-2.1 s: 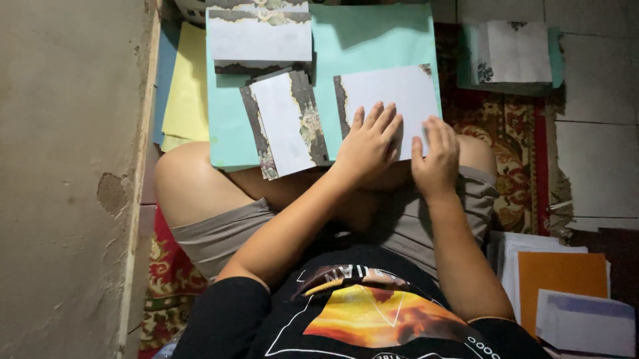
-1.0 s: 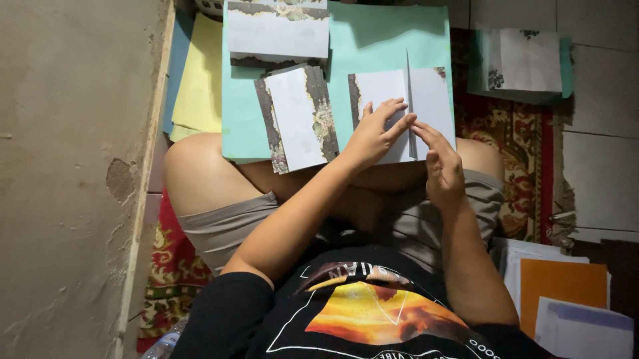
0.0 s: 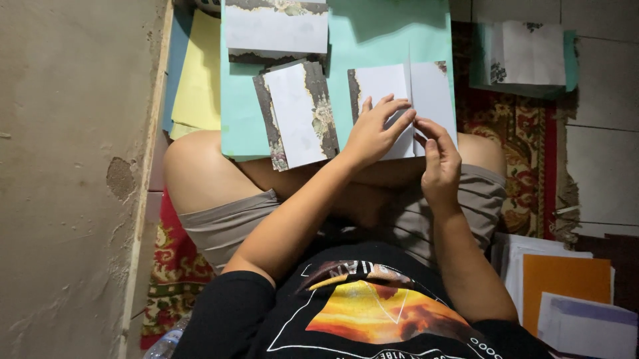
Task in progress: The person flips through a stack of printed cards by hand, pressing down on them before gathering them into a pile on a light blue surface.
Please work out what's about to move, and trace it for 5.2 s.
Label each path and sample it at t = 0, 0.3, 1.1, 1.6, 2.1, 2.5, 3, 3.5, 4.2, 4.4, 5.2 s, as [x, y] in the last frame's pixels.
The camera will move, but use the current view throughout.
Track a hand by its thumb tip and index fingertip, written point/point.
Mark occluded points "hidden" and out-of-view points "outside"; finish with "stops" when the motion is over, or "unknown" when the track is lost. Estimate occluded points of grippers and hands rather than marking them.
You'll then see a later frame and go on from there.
left hand: [413, 114]/[411, 107] [401, 117]/[398, 115] [396, 104]/[390, 70] [395, 103]/[384, 71] [394, 101]/[385, 69] [398, 100]/[382, 69] [396, 100]/[401, 67] [398, 105]/[394, 71] [397, 95]/[391, 66] [395, 98]/[392, 65] [402, 102]/[396, 73]
right hand: [432, 138]/[418, 122] [432, 144]/[428, 120] [411, 154]/[403, 118] [413, 139]/[409, 104] [399, 101]/[397, 70] [412, 136]/[402, 102] [411, 151]/[405, 114] [403, 114]/[401, 82] [406, 122]/[399, 90] [414, 148]/[404, 112] [411, 139]/[407, 107]

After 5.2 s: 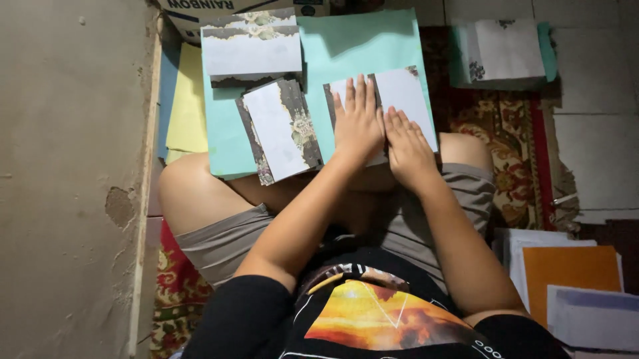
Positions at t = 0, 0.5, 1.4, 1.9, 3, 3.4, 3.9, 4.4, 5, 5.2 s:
light blue-green board: [316, 92] [316, 92] [316, 92] [316, 92] [320, 86] [330, 96] [328, 97] [326, 97] [332, 88] [331, 84]
stack of unfolded printed cards: [381, 116] [381, 116] [381, 116] [381, 116] [391, 117] [405, 134] [402, 137] [391, 137] [398, 137] [399, 135]
floral card bunch: [355, 121] [358, 125] [350, 127] [270, 136] [258, 133] [263, 140] [263, 142] [264, 134] [276, 133] [275, 128]
left hand: [380, 110]/[371, 83] [382, 152]/[389, 131] [377, 196]/[397, 158] [311, 165]/[300, 128] [246, 119]/[194, 106] [247, 127]/[202, 115] [250, 135]/[196, 117] [258, 126]/[214, 110] [258, 124]/[213, 116] [243, 115]/[212, 113]
right hand: [392, 144]/[385, 114] [384, 88]/[378, 58] [401, 77]/[393, 61] [415, 79]/[410, 59] [428, 99]/[430, 91] [446, 119]/[447, 112] [445, 127]/[436, 115] [428, 128]/[428, 117] [432, 124]/[431, 107] [433, 121]/[434, 110]

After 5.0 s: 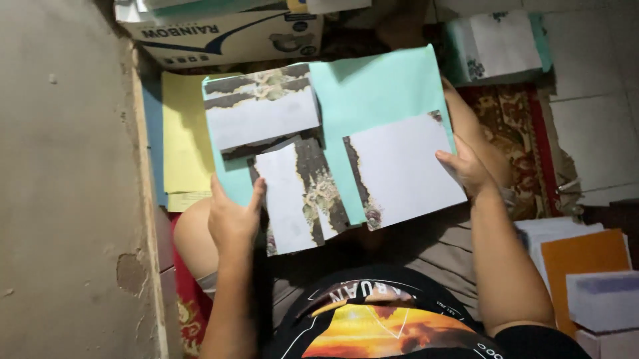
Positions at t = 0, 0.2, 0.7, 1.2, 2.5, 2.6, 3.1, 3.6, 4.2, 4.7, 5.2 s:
light blue-green board: [334, 143] [334, 140] [318, 140] [324, 140] stops
stack of unfolded printed cards: [404, 170] [405, 167] [389, 161] [397, 161] [413, 158] [418, 160] [426, 162] [418, 153] [397, 158] stops
loose pile of folded floral cards: [299, 195] [296, 192] [283, 186] stops
floral card bunch: [286, 199] [284, 194] [271, 191] stops
left hand: [264, 179]/[217, 173] [248, 173]/[216, 170] [235, 170]/[198, 165] [346, 226]/[316, 201] [377, 164]/[334, 134] [378, 162]/[339, 136] [385, 186]/[367, 161] [381, 176]/[371, 168] [404, 181]/[402, 151] [393, 169]/[385, 142] [389, 169]/[386, 141]
right hand: [437, 152]/[435, 133] [438, 150]/[439, 137] [418, 145]/[423, 136] [425, 147]/[441, 125] [445, 158]/[463, 139] [454, 161]/[475, 141] [450, 164]/[458, 145] [451, 164]/[454, 134] [438, 158]/[446, 128] [428, 188]/[403, 160] [407, 173]/[390, 149]

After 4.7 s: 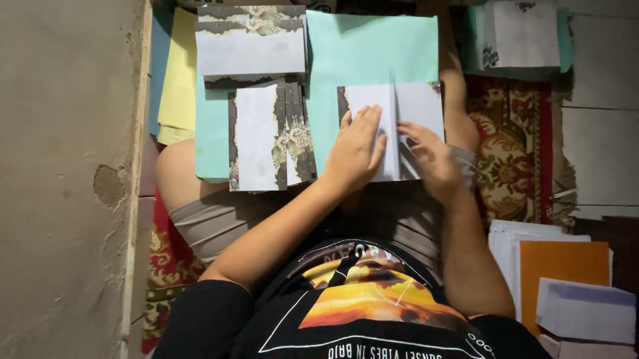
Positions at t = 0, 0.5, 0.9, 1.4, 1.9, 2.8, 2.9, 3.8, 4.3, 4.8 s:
left hand: [385, 137]/[382, 108] [382, 138]/[384, 108] [381, 140]/[382, 108] [378, 142]/[379, 108] [379, 138]/[378, 105] [379, 138]/[378, 105] [378, 138]/[378, 107] [377, 138]/[378, 107] [378, 139]/[378, 108] [391, 117]/[395, 83]
right hand: [417, 156]/[397, 128] [399, 144]/[386, 116] [398, 143]/[385, 110] [399, 156]/[385, 122] [401, 155]/[390, 120] [397, 145]/[387, 110] [397, 126]/[385, 91] [396, 111]/[390, 78] [398, 126]/[388, 95] [402, 162]/[399, 125]

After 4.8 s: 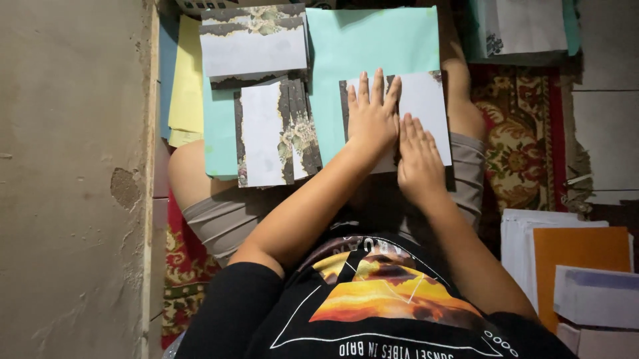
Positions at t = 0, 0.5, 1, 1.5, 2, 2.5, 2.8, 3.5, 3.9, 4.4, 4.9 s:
left hand: [393, 113]/[396, 79] [384, 119]/[380, 88] [383, 118]/[382, 86] [396, 105]/[385, 73] [386, 126]/[380, 93] [383, 126]/[378, 93] [384, 127]/[378, 93] [389, 107]/[386, 74] [384, 134]/[379, 100] [391, 156]/[409, 118] [386, 176]/[405, 147]
right hand: [405, 157]/[401, 121] [398, 121]/[390, 86] [400, 108]/[394, 74] [402, 141]/[398, 106] [403, 152]/[390, 117] [398, 121]/[385, 88] [405, 164]/[390, 127] [401, 163]/[400, 127] [397, 103]/[390, 71] [421, 144]/[406, 137] [429, 130]/[414, 130]

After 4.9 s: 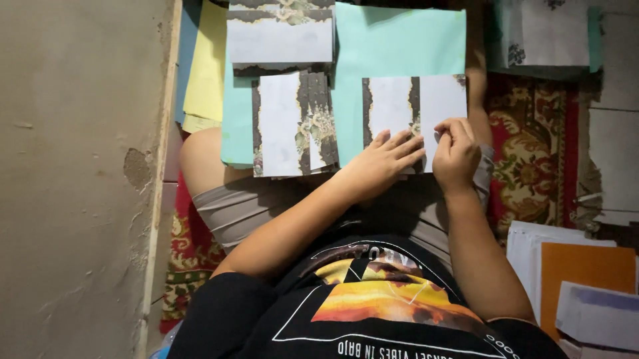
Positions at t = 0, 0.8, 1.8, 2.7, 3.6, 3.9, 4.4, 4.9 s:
floral card bunch: [392, 126] [302, 130] [287, 127] [275, 120] stops
floral card bunch: hidden hidden hidden hidden [405, 119] [399, 119] [392, 124] [389, 122]
left hand: [401, 177]/[423, 149] [299, 173]/[289, 137] [282, 150]/[256, 125] [402, 142]/[391, 110] [433, 128]/[421, 120] [423, 126]/[414, 117] [405, 127]/[406, 93] [405, 132]/[407, 98]
right hand: [449, 133]/[434, 133] [344, 142]/[346, 116] [313, 149]/[317, 114] [451, 140]/[460, 132] [445, 141]/[431, 120] [463, 134]/[474, 104] [421, 151]/[415, 121] [419, 123]/[411, 90]

